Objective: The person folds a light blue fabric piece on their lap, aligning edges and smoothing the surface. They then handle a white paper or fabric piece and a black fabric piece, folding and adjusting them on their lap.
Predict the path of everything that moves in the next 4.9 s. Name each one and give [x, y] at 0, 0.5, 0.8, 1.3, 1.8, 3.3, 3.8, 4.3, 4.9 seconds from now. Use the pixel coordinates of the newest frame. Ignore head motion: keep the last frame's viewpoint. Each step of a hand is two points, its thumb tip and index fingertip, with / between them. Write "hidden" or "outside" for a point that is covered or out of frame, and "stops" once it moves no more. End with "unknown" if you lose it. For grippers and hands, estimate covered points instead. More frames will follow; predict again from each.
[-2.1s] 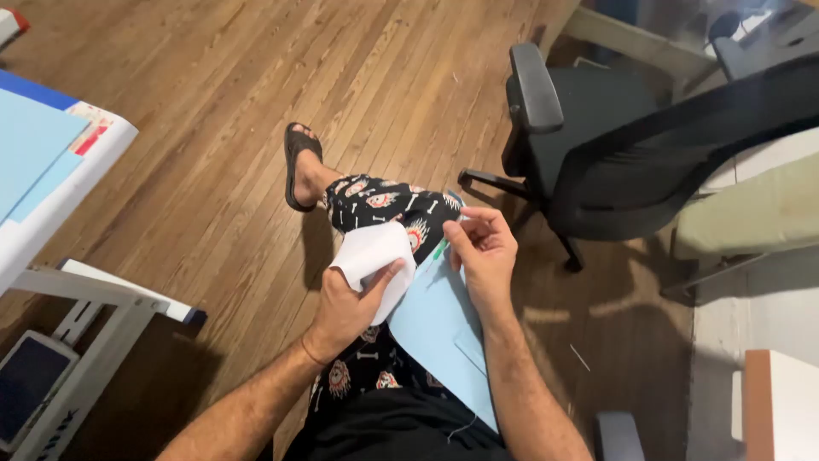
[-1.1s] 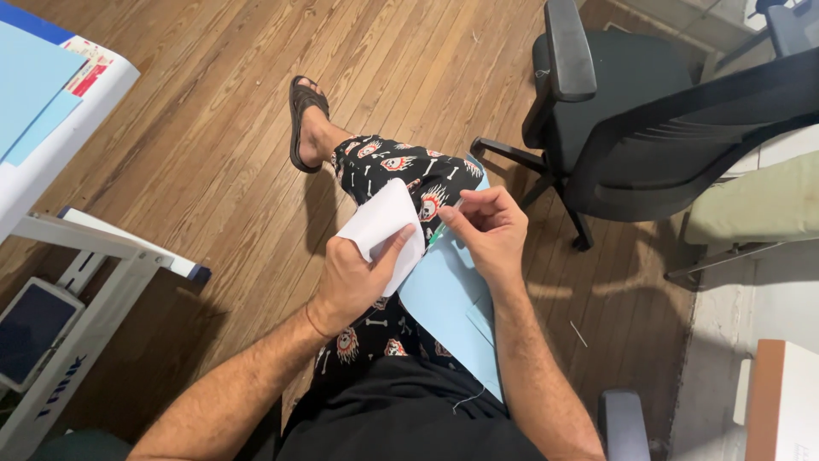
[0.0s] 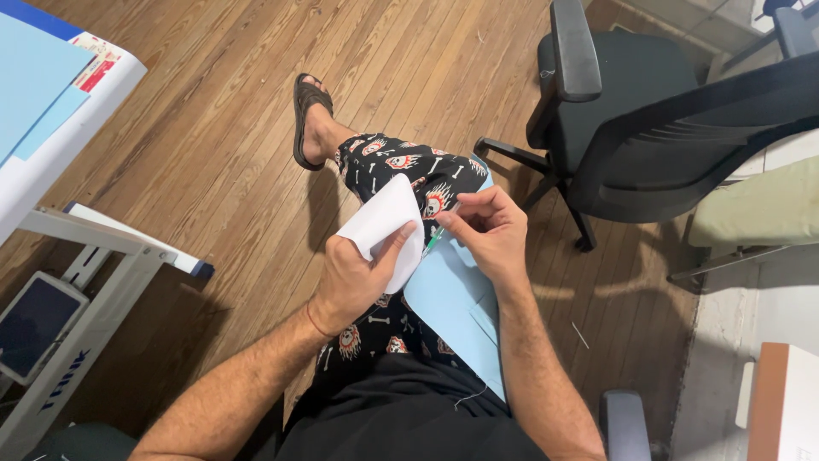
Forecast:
white and black fabric piece: [389, 224] [382, 220] [382, 220] [380, 219] [373, 227] [363, 245] [354, 247] [355, 248] [358, 240]
green seam ripper: [436, 234] [447, 233] [430, 240] [429, 244] [429, 245] [409, 262] [412, 258] [406, 263] [424, 251]
left hand: [418, 220]/[388, 244] [402, 216]/[374, 250] [411, 214]/[378, 249] [406, 216]/[375, 248] [394, 224]/[366, 256] [374, 246]/[363, 251] [362, 246]/[355, 258] [364, 247]/[355, 257] [365, 232]/[356, 250]
right hand: [438, 216]/[458, 199] [456, 212]/[480, 201] [430, 215]/[450, 200] [429, 220]/[451, 208] [433, 224]/[455, 216] [408, 251]/[425, 227] [410, 241]/[431, 220] [404, 251]/[420, 225] [425, 230]/[446, 210]

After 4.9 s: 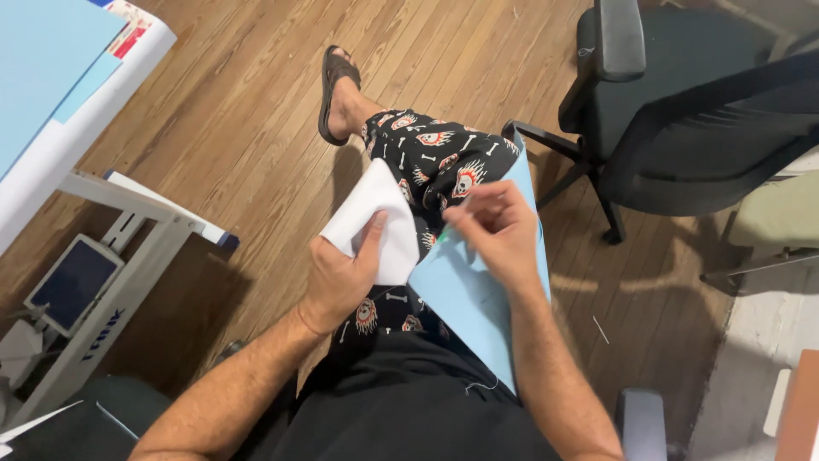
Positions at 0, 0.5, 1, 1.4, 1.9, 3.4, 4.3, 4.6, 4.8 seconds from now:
white and black fabric piece: [379, 218] [426, 152] [409, 172] [405, 171] [402, 181] [398, 179] stops
green seam ripper: [445, 233] [483, 172] [474, 187] [464, 184] [498, 175] [434, 229] [435, 224] [441, 212] [441, 225]
left hand: [387, 210]/[377, 228] [458, 138]/[424, 166] [403, 168]/[398, 180] [401, 178]/[402, 174] [385, 161]/[391, 172] [389, 150]/[386, 177] [388, 150]/[383, 182] [383, 149]/[379, 183] [382, 148]/[376, 182]
right hand: [448, 212]/[471, 192] [492, 147]/[513, 128] [482, 167]/[503, 147] [467, 166]/[487, 146] [512, 180]/[528, 177] [437, 279]/[421, 269] [432, 266]/[419, 261] [436, 249]/[426, 242] [433, 258]/[430, 261]

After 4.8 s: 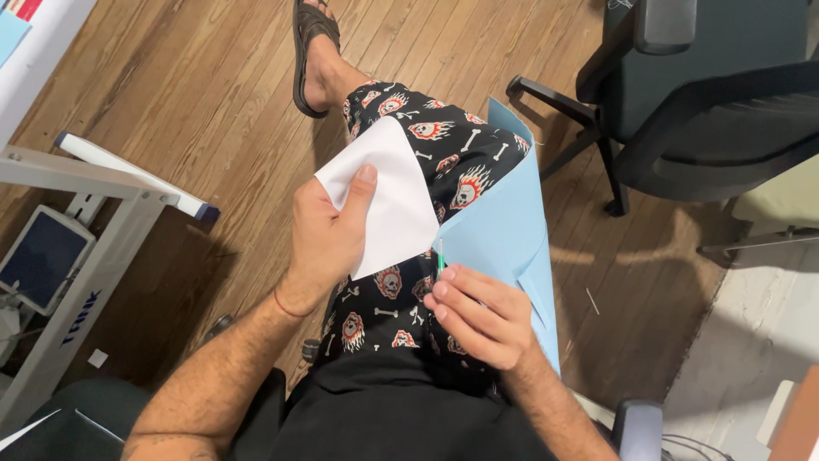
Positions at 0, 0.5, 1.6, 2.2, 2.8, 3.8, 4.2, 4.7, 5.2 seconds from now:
white and black fabric piece: [388, 197] [387, 198] [383, 193] [384, 193] [309, 182] [366, 205] [296, 235] [373, 275] [453, 317]
green seam ripper: [440, 262] [437, 265] [431, 269] [431, 264] [501, 249] [503, 232] [506, 238] hidden hidden
left hand: [370, 165]/[364, 206] [372, 165]/[366, 207] [367, 157]/[362, 196] [363, 165]/[358, 201] [291, 183]/[278, 176] [421, 239]/[428, 231] [265, 190]/[222, 139] unknown
right hand: [430, 300]/[427, 309] [425, 295]/[424, 309] [424, 298]/[418, 308] [420, 289]/[413, 305] [542, 242]/[537, 250] [534, 219]/[537, 217] [538, 218]/[537, 211] [519, 224]/[503, 230] [527, 175]/[515, 197]

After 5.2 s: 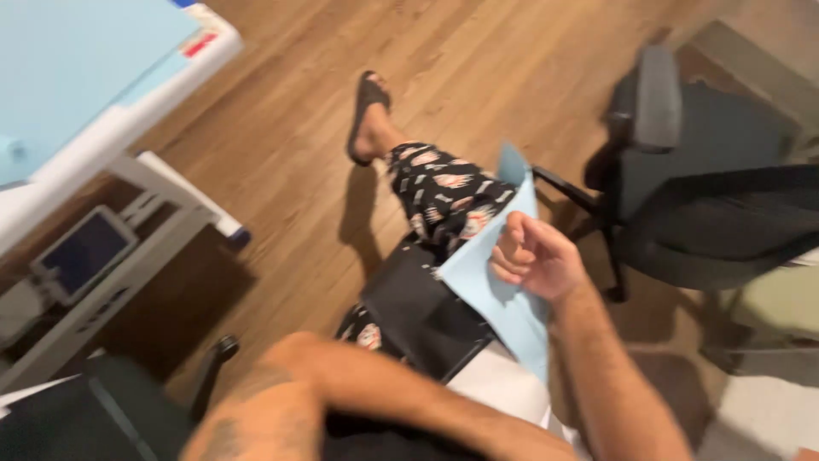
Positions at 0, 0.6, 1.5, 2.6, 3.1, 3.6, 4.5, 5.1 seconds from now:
light blue fabric piece: [493, 288] [497, 303] [480, 300] [491, 282] [487, 279] [506, 270] [497, 273] [499, 273]
left hand: outside [460, 248]/[456, 249] [462, 238]/[461, 227] [493, 237]/[495, 229] [468, 196]/[456, 201] [499, 242]/[494, 241] [490, 191]/[487, 195] [487, 190]/[476, 197]
right hand: [529, 223]/[518, 239] [520, 237]/[505, 254] [512, 241]/[502, 261] [496, 284]/[519, 249] [497, 285]/[504, 255] [496, 284]/[501, 257] [487, 288]/[489, 262] [472, 292]/[478, 275]

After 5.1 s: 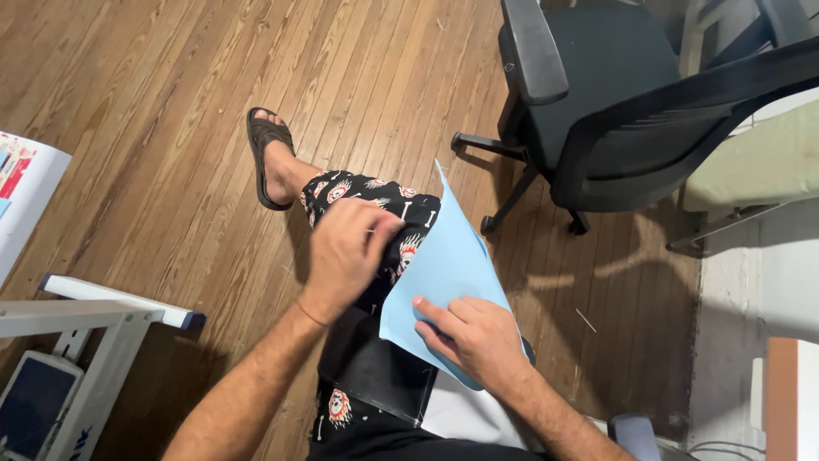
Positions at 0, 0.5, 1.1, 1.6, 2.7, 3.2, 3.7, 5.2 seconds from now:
left hand: [393, 218]/[386, 226] [424, 260]/[419, 253] [408, 257]/[406, 248] [395, 230]/[391, 231] [414, 255]/[407, 247] [389, 235]/[387, 240] [411, 252]/[406, 254] [395, 225]/[385, 211]
right hand: [420, 321]/[419, 303] [417, 321]/[420, 306] [415, 322]/[418, 308] [414, 324]/[419, 311] [423, 277]/[434, 242] [422, 281]/[431, 247] [419, 286]/[424, 256] [415, 312]/[432, 267]

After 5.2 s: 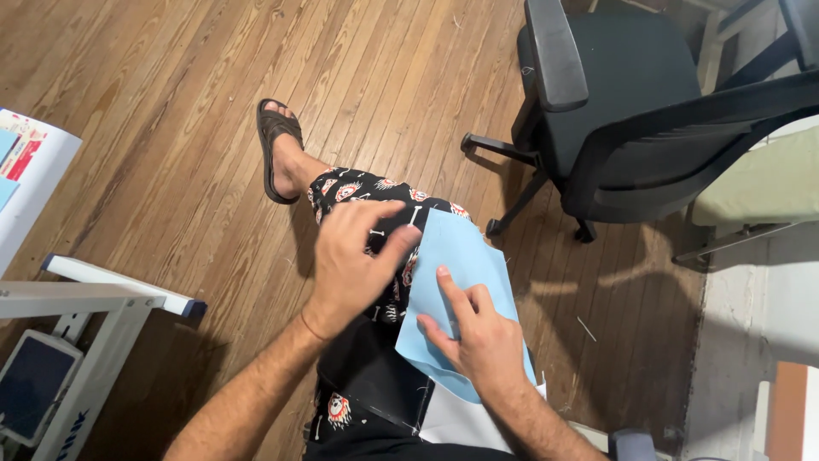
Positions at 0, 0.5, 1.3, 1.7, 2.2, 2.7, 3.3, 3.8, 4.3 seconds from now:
light blue fabric piece: [461, 275] [466, 281] [463, 283] [428, 293] [435, 296] [434, 299] [422, 289] [423, 293] [422, 295]
left hand: [409, 229]/[399, 214] [422, 232]/[421, 238] [360, 194]/[380, 205] [391, 248]/[382, 254] [427, 251]/[427, 240] [432, 246]/[433, 237] [330, 216]/[337, 194] [384, 254]/[381, 251] [408, 262]/[405, 245]
right hand: [423, 317]/[443, 272] [423, 318]/[443, 276] [421, 327]/[433, 285] [431, 308]/[444, 278] [422, 306]/[435, 271] [423, 308]/[434, 274] [422, 309]/[434, 277] [417, 309]/[429, 276] [415, 310]/[426, 277]

